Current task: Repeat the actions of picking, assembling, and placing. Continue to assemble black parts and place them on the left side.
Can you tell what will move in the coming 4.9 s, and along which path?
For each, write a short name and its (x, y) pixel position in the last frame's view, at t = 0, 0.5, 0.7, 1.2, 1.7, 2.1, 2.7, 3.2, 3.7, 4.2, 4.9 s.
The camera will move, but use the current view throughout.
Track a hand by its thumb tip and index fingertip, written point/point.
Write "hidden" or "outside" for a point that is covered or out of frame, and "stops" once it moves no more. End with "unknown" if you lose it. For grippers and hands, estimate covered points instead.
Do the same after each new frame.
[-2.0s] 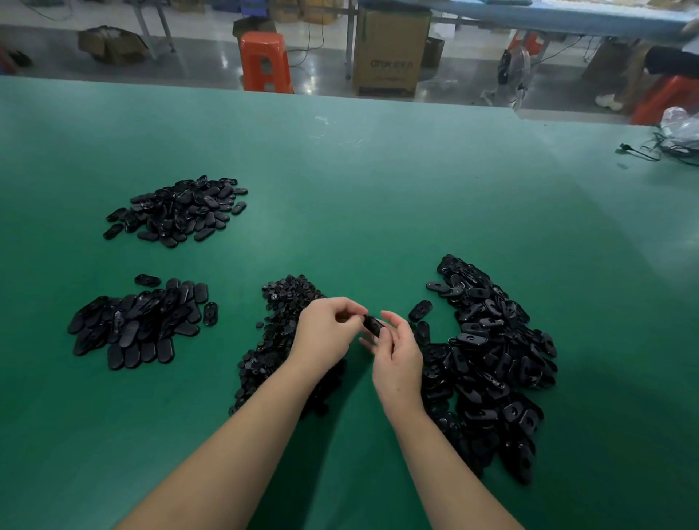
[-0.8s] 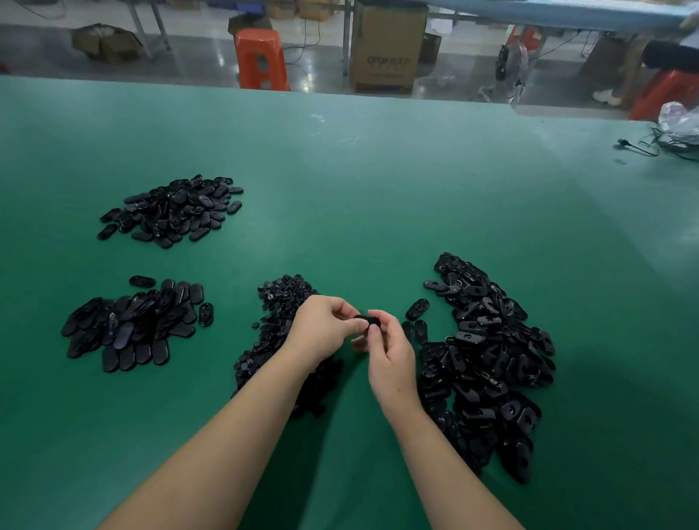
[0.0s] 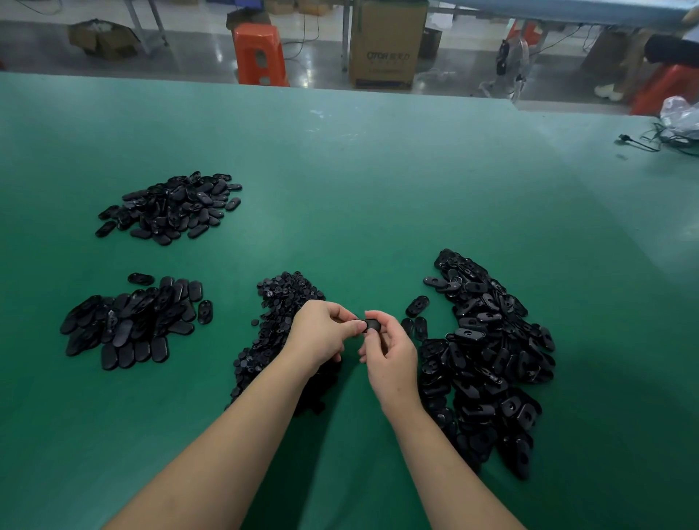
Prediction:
black oval plastic shell: (408, 326) (408, 326) (408, 326) (408, 326) (408, 326) (408, 326) (408, 326) (408, 326) (408, 326) (394, 328) (374, 331)
left hand: (361, 323)/(356, 326) (358, 327)/(354, 326) (356, 328)/(354, 326) (360, 328)/(349, 328) (354, 327)/(356, 328) (361, 327)/(358, 332) (351, 328)/(353, 330) (204, 303)/(196, 316) (236, 315)/(236, 317) (241, 325)/(257, 322) (247, 321)/(247, 322)
right hand: (370, 332)/(363, 318) (366, 333)/(359, 317) (366, 335)/(359, 317) (366, 333)/(357, 317) (367, 329)/(359, 321) (368, 326)/(362, 319) (363, 329)/(358, 322) (358, 328)/(354, 324) (356, 332)/(350, 328) (391, 332)/(398, 329) (371, 331)/(373, 317)

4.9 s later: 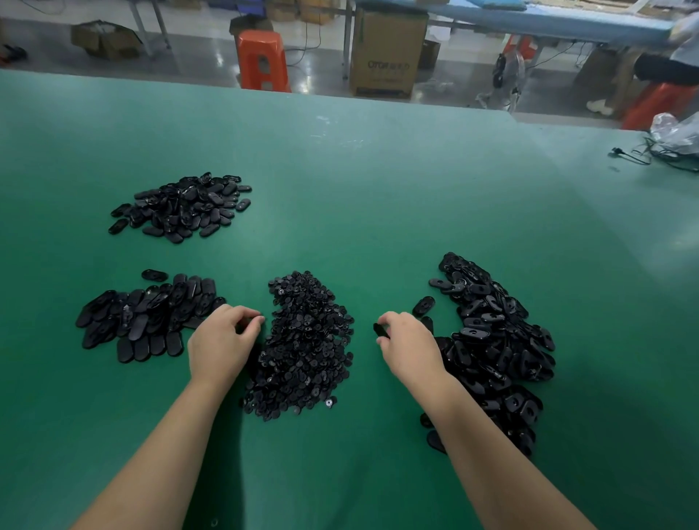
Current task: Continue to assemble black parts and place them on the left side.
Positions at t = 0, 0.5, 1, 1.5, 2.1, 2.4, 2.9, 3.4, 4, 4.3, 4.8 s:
black oval plastic shell: (381, 330) (366, 318) (380, 319) (382, 314) (375, 315) stops
left hand: (259, 318)/(259, 319) (258, 318)/(259, 319) (251, 315)/(251, 318) (330, 306)/(330, 288) (364, 310)/(373, 305) (359, 318)/(366, 316) (365, 316)/(365, 317) (365, 314)/(365, 317) (373, 321)/(368, 315) (368, 319)/(362, 320) (363, 321)/(360, 322)
right hand: (380, 329)/(381, 316) (372, 316)/(359, 307) (385, 320)/(383, 315) (386, 319)/(386, 318) (371, 322)/(373, 311) (379, 318)/(381, 318) (380, 321)/(365, 312) (379, 319)/(365, 312) (381, 317)/(372, 316) (372, 319)/(365, 319) (370, 320)/(363, 314)

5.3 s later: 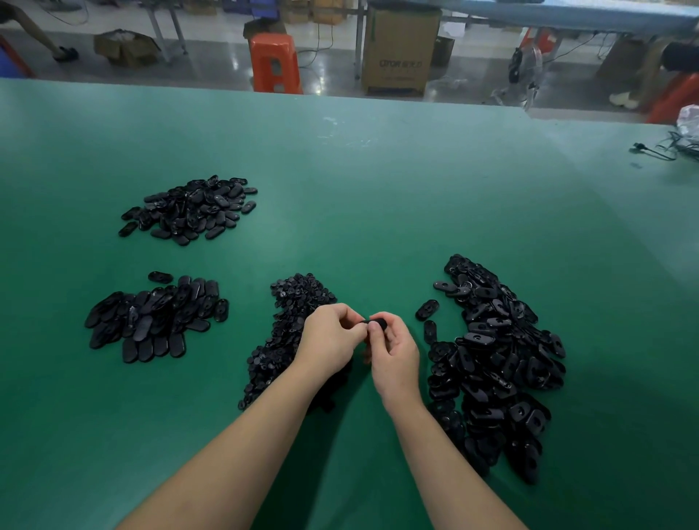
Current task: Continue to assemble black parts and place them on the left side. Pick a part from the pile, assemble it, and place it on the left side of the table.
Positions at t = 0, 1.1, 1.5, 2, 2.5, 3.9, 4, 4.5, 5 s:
black oval plastic shell: (375, 323) (191, 308) hidden hidden hidden hidden hidden hidden hidden
black oval plastic shell: (427, 309) (427, 309) (427, 309) hidden hidden (377, 310) (375, 315) (370, 325) (374, 320)
small black round button: hidden hidden hidden (275, 317) (272, 317) (262, 312) (261, 311) (255, 308) (352, 308)
left hand: (365, 325)/(362, 330) (199, 303)/(189, 307) (260, 310)/(263, 310) (263, 317)/(277, 313) (264, 316)/(270, 318) (256, 311)/(258, 316) (250, 310)/(254, 314) (247, 307)/(251, 293) (346, 308)/(350, 308)
right hand: (371, 325)/(367, 322) (363, 324)/(355, 329) (361, 328)/(353, 334) (400, 309)/(406, 299) (409, 318)/(403, 304) (373, 316)/(372, 319) (373, 320)/(375, 314) (376, 322)/(376, 324) (384, 321)/(373, 314)

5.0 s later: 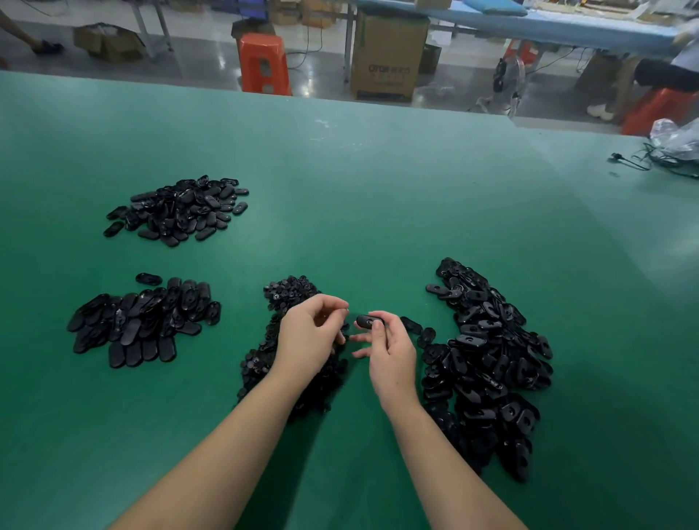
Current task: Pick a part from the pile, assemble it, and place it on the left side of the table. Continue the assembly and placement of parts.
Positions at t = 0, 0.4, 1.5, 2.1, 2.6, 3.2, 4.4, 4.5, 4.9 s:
black oval plastic shell: (369, 322) (375, 316) (370, 324) (371, 323) (370, 325) (375, 325) (139, 322) hidden hidden
left hand: (341, 311)/(346, 311) (355, 313)/(362, 314) (356, 321)/(360, 322) (365, 323)/(363, 322) (361, 328)/(362, 330) (368, 329)/(363, 333) (154, 313)/(147, 313) (163, 310)/(154, 303) (251, 309)/(257, 302)
right hand: (378, 323)/(368, 317) (373, 321)/(372, 326) (376, 327)/(366, 317) (382, 326)/(371, 321) (371, 326)/(366, 323) (372, 326)/(368, 325) (360, 329)/(352, 328) stops

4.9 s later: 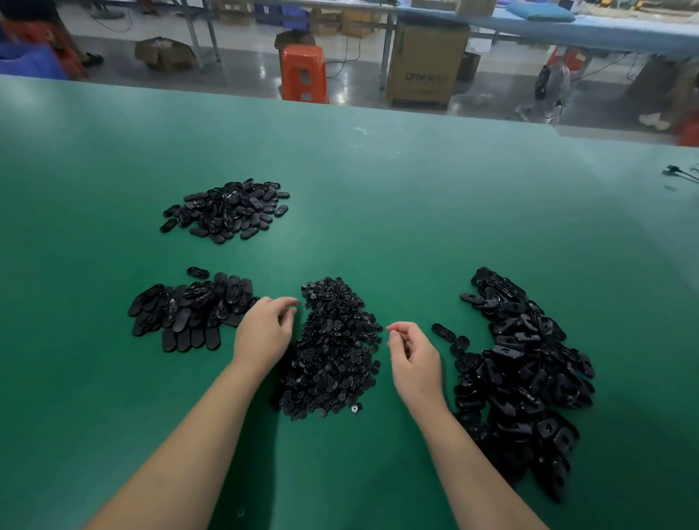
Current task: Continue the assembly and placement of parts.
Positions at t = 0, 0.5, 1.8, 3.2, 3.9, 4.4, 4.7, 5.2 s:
black oval plastic shell: (443, 332) hidden (405, 324) (399, 328) (404, 328) (407, 329) (410, 329) (413, 330)
small black round button: hidden (303, 311) (299, 314) (378, 317) hidden hidden hidden hidden
left hand: (291, 306)/(295, 300) (293, 317)/(302, 309) (291, 317)/(299, 310) (373, 318)/(376, 316) (392, 326)/(397, 327) (404, 330)/(402, 324) (401, 332)/(405, 327) (404, 332)/(403, 330)
right hand: (393, 334)/(384, 335) (405, 326)/(398, 324) (405, 330)/(413, 308) (409, 333)/(402, 327) stops

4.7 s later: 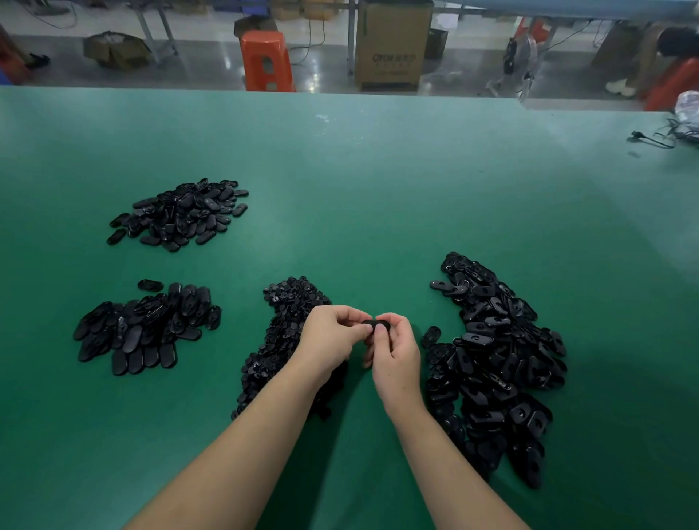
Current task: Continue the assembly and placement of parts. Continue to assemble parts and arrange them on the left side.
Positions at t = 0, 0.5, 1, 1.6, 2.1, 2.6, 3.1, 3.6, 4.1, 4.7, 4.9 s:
black oval plastic shell: (376, 325) (379, 326) (377, 326) (252, 313) hidden hidden hidden hidden hidden hidden hidden
black oval plastic shell: (430, 337) (430, 337) (430, 337) (430, 337) (430, 337) (430, 337) (408, 337) (385, 338) (384, 335) (367, 314) (364, 323)
left hand: (367, 328)/(370, 324) (370, 329)/(368, 326) (363, 327)/(368, 329) (269, 309)/(266, 314) (141, 312)/(141, 313) (255, 315)/(258, 314) (252, 317)/(262, 289) (247, 318)/(260, 307) (256, 313)/(261, 310) (249, 308)/(251, 312) (250, 310)/(252, 311)
right hand: (379, 328)/(375, 325) (379, 328)/(370, 323) (373, 326)/(369, 324) (373, 323)/(364, 320) (367, 328)/(357, 329) (361, 334)/(349, 335) (421, 325)/(423, 318) (383, 328)/(377, 324) (382, 336)/(381, 321) (374, 315)/(361, 314) (365, 325)/(363, 314)

